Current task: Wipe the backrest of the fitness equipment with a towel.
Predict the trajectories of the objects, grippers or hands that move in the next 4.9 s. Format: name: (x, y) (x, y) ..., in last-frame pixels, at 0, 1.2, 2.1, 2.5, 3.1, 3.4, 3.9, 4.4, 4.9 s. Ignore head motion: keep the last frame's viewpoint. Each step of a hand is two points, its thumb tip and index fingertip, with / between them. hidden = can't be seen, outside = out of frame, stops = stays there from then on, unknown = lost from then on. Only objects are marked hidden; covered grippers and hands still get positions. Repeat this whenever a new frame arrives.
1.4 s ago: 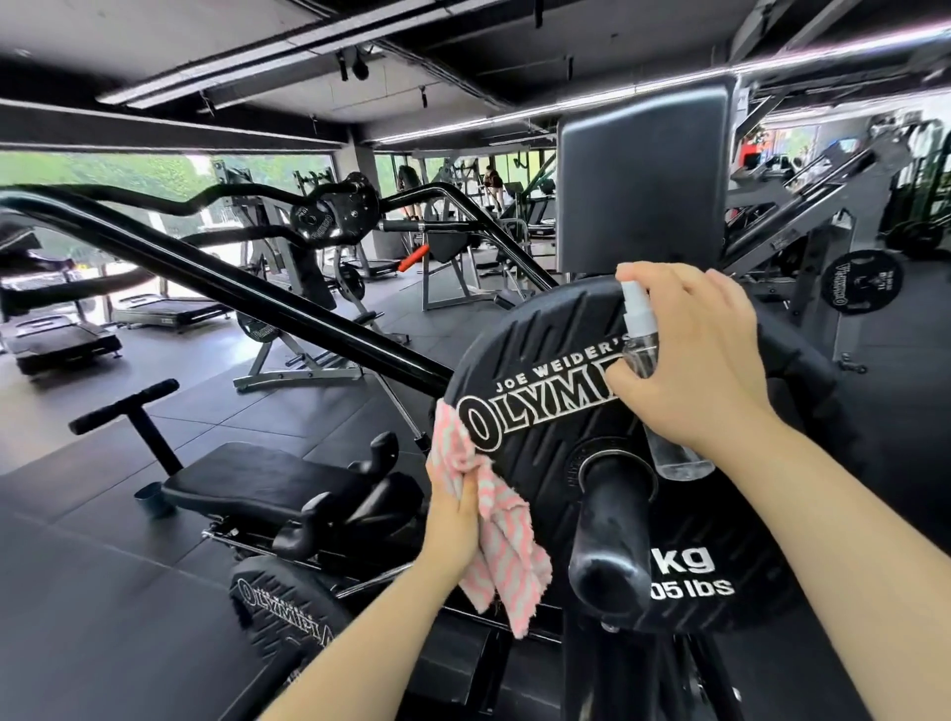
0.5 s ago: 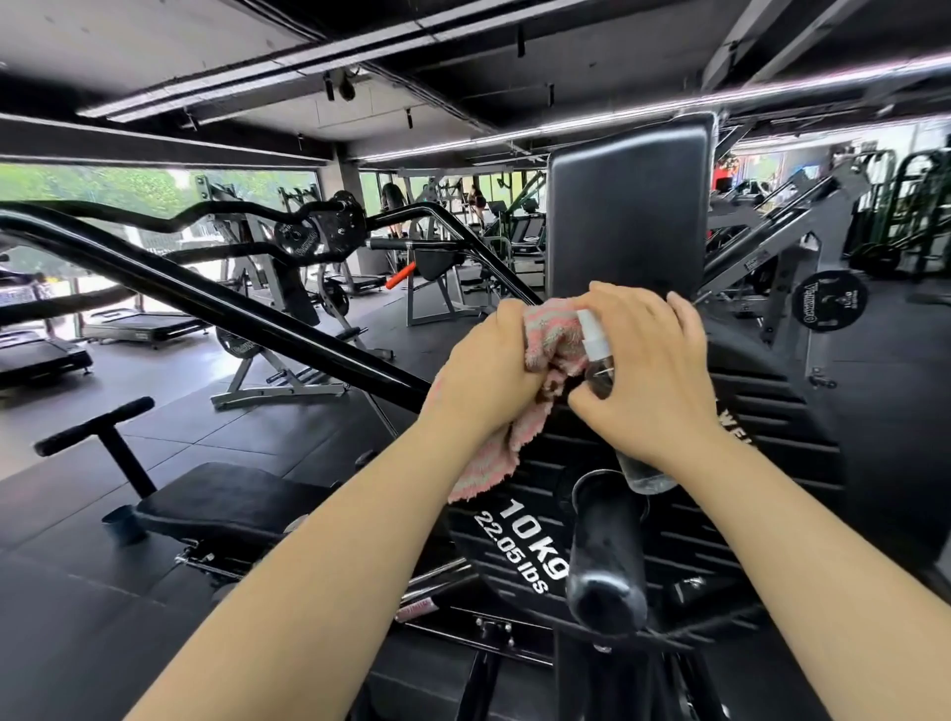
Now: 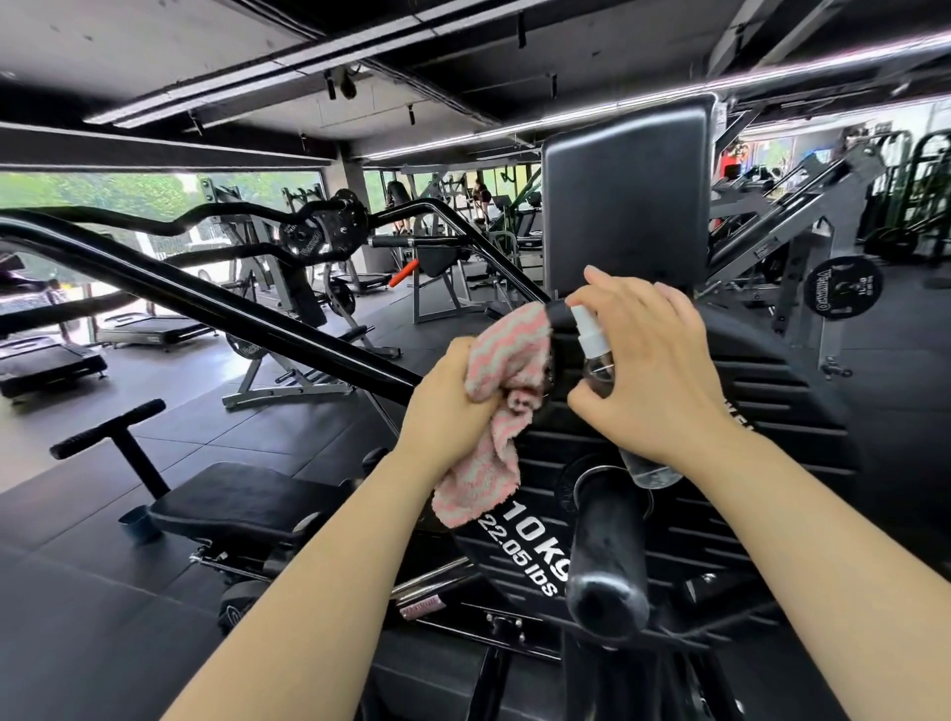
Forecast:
pink and white striped towel: (498, 409) (520, 438) (594, 518) (628, 581) (592, 645) outside outside outside outside
clear spray bottle: (618, 395) (670, 428) (663, 436) (656, 432) (748, 667) outside outside outside outside
left hand: (495, 378)/(489, 350) (537, 486)/(566, 428) (617, 515)/(625, 505) (611, 554)/(637, 534) (592, 701)/(616, 666) outside outside outside outside
right hand: (586, 383)/(572, 305) (636, 414)/(618, 330) (628, 420)/(621, 341) (633, 428)/(620, 350) (708, 669)/(684, 573) outside outside outside outside

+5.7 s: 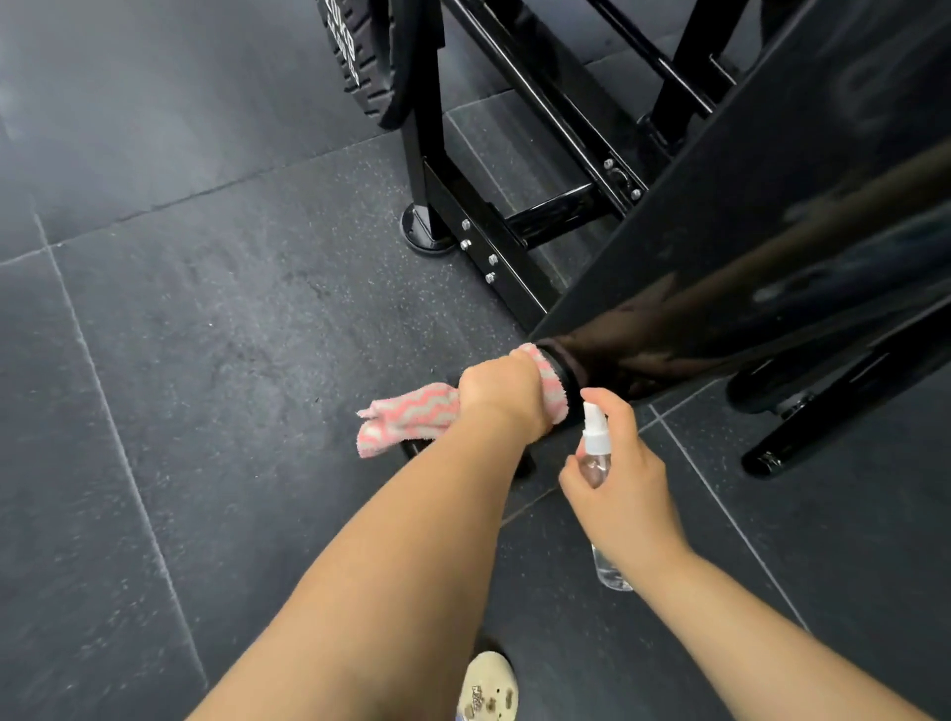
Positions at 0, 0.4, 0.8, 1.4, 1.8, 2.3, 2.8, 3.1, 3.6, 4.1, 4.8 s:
pink and white striped towel: (443, 410) (429, 466) (448, 413) (458, 410) (523, 396) (444, 451) (486, 422) (475, 428) (452, 438) (250, 352) outside
clear spray bottle: (603, 495) (578, 503) (574, 497) (464, 531) (498, 473) (471, 511) (520, 473) (484, 499) (424, 552) (276, 440) (245, 27)
left hand: (526, 419)/(522, 409) (477, 466)/(459, 475) (514, 388)/(509, 360) (455, 474)/(442, 407) (521, 420)/(510, 415) (477, 438)/(481, 448) (550, 406)/(514, 441) (501, 429)/(488, 456) (422, 479)/(425, 476) (234, 324)/(265, 337) outside
right hand: (567, 464)/(573, 389) (545, 471)/(563, 392) (546, 468)/(549, 413) (446, 463)/(464, 417) (491, 410)/(497, 381) (458, 448)/(456, 416) (501, 418)/(500, 388) (464, 437)/(475, 404) (405, 490)/(403, 465) (246, 348)/(260, 310) outside

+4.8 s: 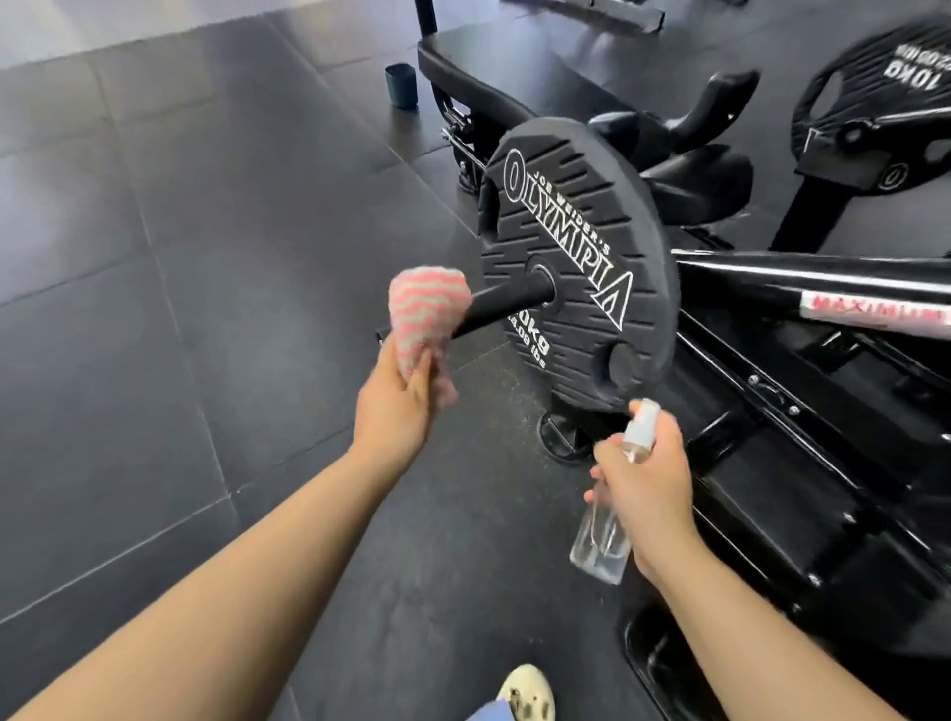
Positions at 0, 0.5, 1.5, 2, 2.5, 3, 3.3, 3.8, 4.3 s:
pink and white striped towel: (428, 324) (504, 269) (498, 281) (459, 234) (660, 207) (638, 142) (517, 121) (712, 185) (626, 124)
clear spray bottle: (615, 498) (593, 323) (564, 284) (595, 316) (572, 371) (582, 363) (590, 359) (621, 375) (580, 398)
left hand: (425, 341)/(427, 333) (499, 286)/(496, 264) (507, 318)/(512, 249) (463, 223)/(468, 220) (623, 209)/(654, 176) (590, 158)/(607, 124) (503, 145)/(511, 141) (631, 196)/(680, 181) (572, 141)/(589, 119)
right hand: (603, 444)/(622, 395) (583, 303)/(619, 232) (565, 237)/(585, 185) (592, 279)/(621, 233) (574, 335)/(599, 297) (584, 329)/(606, 284) (595, 326)/(615, 294) (623, 344)/(659, 308) (583, 367)/(607, 333)

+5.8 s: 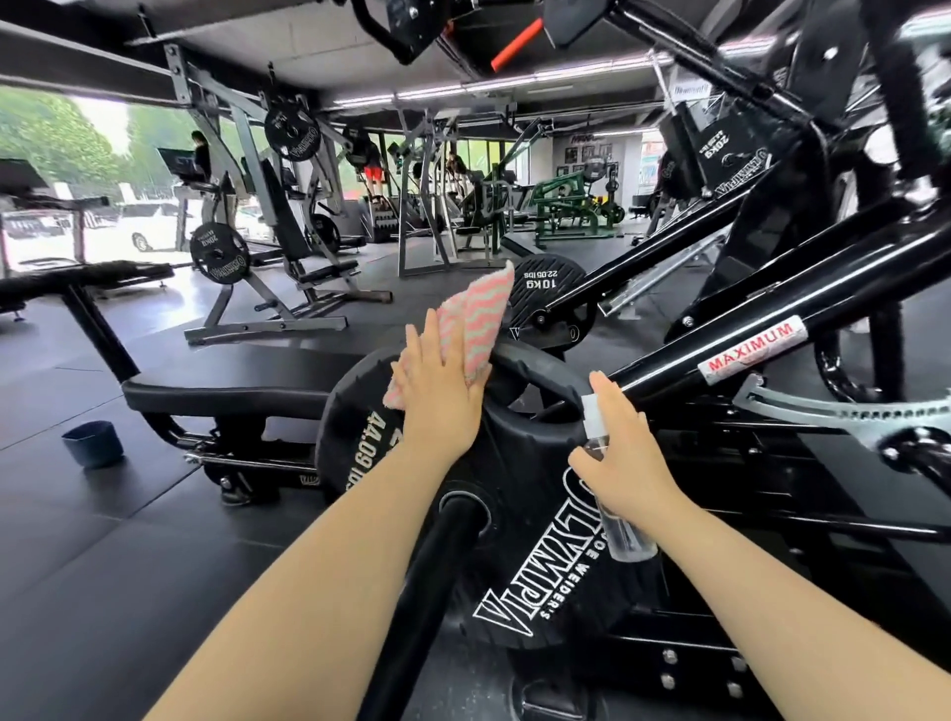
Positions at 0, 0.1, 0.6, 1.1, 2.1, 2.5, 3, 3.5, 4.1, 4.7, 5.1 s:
pink and white striped towel: (464, 330) (469, 348) (488, 454) (291, 571) (403, 507) (425, 595) (452, 589) (448, 592) (415, 633) (397, 679) outside
clear spray bottle: (614, 479) (612, 483) (590, 492) (535, 614) (532, 495) (580, 615) (499, 598) (495, 646) (494, 647) outside outside
left hand: (475, 371)/(447, 311) (457, 404)/(451, 333) (465, 508)/(464, 443) (302, 537)/(319, 562) (335, 458)/(353, 443) (386, 604)/(363, 617) (467, 521)/(473, 544) (458, 553)/(462, 573) (472, 598)/(466, 529) (453, 633)/(423, 542) (367, 720)/(354, 700)
right hand: (574, 448)/(591, 368) (574, 450)/(591, 370) (557, 482)/(556, 400) (496, 587)/(478, 510) (484, 462)/(498, 425) (526, 605)/(492, 561) (450, 564)/(432, 537) (434, 614)/(427, 546) (433, 626)/(420, 567) (409, 710)/(405, 576) outside

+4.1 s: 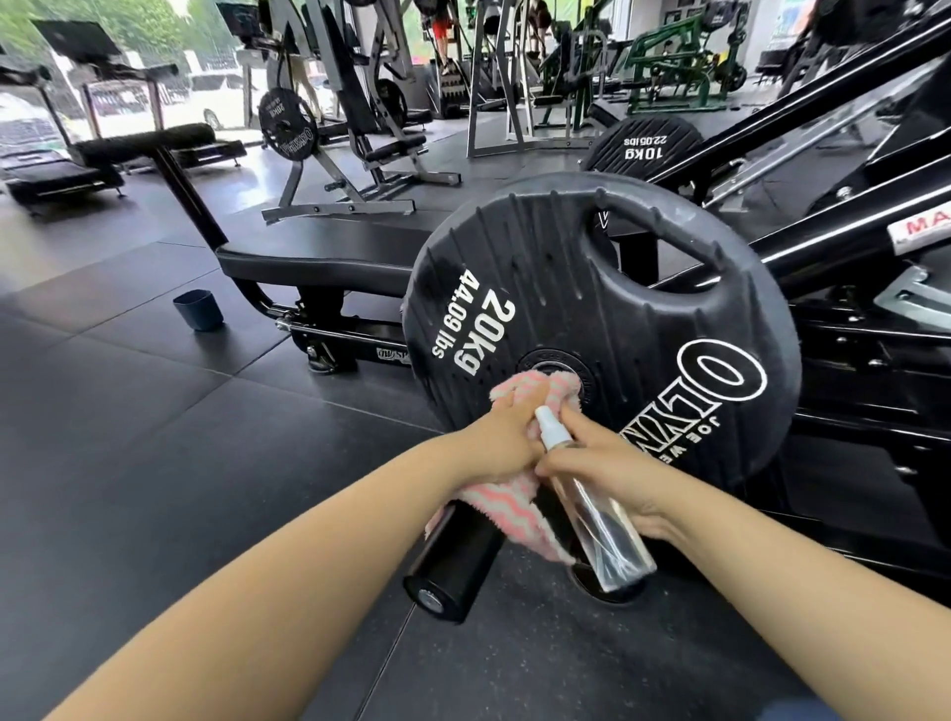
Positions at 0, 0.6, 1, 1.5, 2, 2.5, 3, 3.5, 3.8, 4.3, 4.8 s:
pink and white striped towel: (505, 483) (491, 517) (465, 623) (455, 632) (462, 566) (507, 460) (497, 482) (456, 602) (448, 547) (565, 256) (573, 263)
clear spray bottle: (591, 502) (581, 566) (589, 699) (592, 678) (586, 594) (578, 458) (590, 508) (633, 621) (698, 453) (697, 274) (684, 271)
left hand: (567, 458)/(557, 398) (550, 484)/(516, 403) (473, 542)/(458, 525) (447, 581)/(467, 579) (483, 442)/(485, 451) (548, 373)/(532, 408) (521, 404)/(531, 454) (495, 529)/(498, 562) (451, 441)/(442, 480) (586, 181)/(542, 141) (601, 211)/(574, 149)
right hand: (531, 475)/(516, 423) (510, 541)/(501, 430) (500, 654)/(453, 550) (502, 644)/(466, 519) (525, 550)/(489, 503) (545, 411)/(536, 387) (534, 477)/(533, 406) (547, 588)/(511, 531) (627, 418)/(607, 353) (649, 237)/(682, 232) (642, 234)/(675, 224)

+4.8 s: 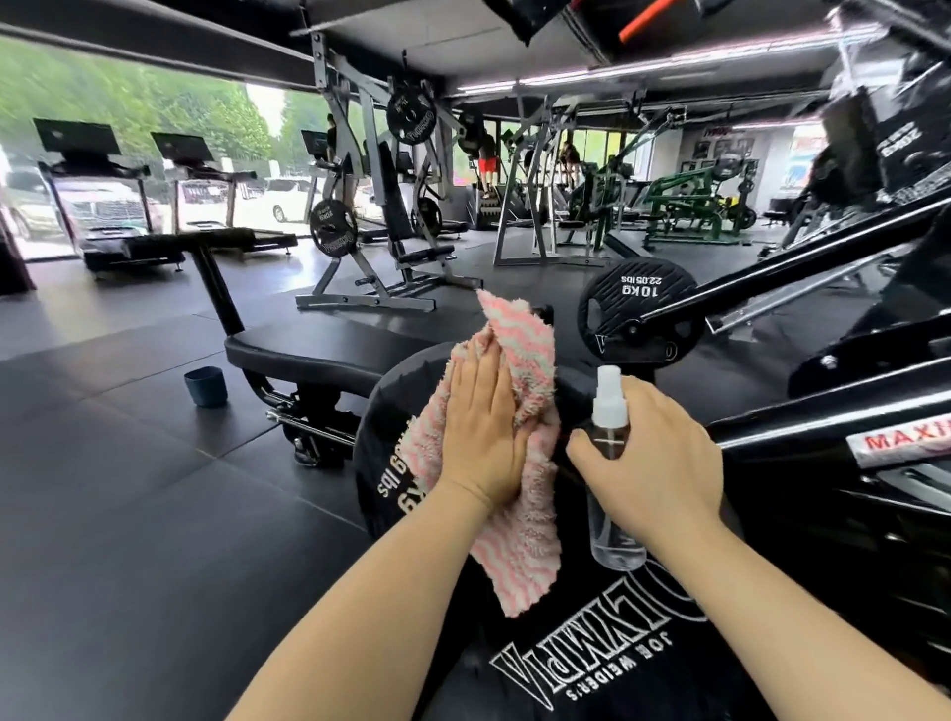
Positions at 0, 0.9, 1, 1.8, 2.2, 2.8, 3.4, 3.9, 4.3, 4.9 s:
pink and white striped towel: (505, 439) (493, 429) (489, 450) (455, 436) (423, 437) (495, 428) (554, 498) (528, 443) (503, 416) (441, 427)
clear spray bottle: (612, 473) (559, 438) (558, 443) (515, 409) (576, 446) (635, 446) (688, 503) (632, 474) (614, 471) (563, 419)
black 20 kg weight plate: (542, 528) (542, 528) (542, 528) (496, 535) (500, 538) (500, 532) (510, 549) (492, 543) (496, 537) (483, 543)
left hand: (538, 388)/(513, 328) (532, 426)/(524, 354) (517, 440)/(507, 372) (471, 376)/(478, 344) (420, 384)/(430, 372) (520, 392)/(542, 340) (517, 559)/(602, 493) (525, 415)/(558, 372) (477, 393)/(481, 347) (447, 424)/(449, 362)
right hand: (570, 426)/(604, 420) (525, 387)/(558, 356) (520, 388)/(558, 354) (483, 363)/(516, 367) (543, 402)/(572, 385) (619, 385)/(628, 363) (672, 438)/(682, 420) (603, 416)/(625, 404) (599, 409)/(613, 405) (529, 366)/(554, 364)

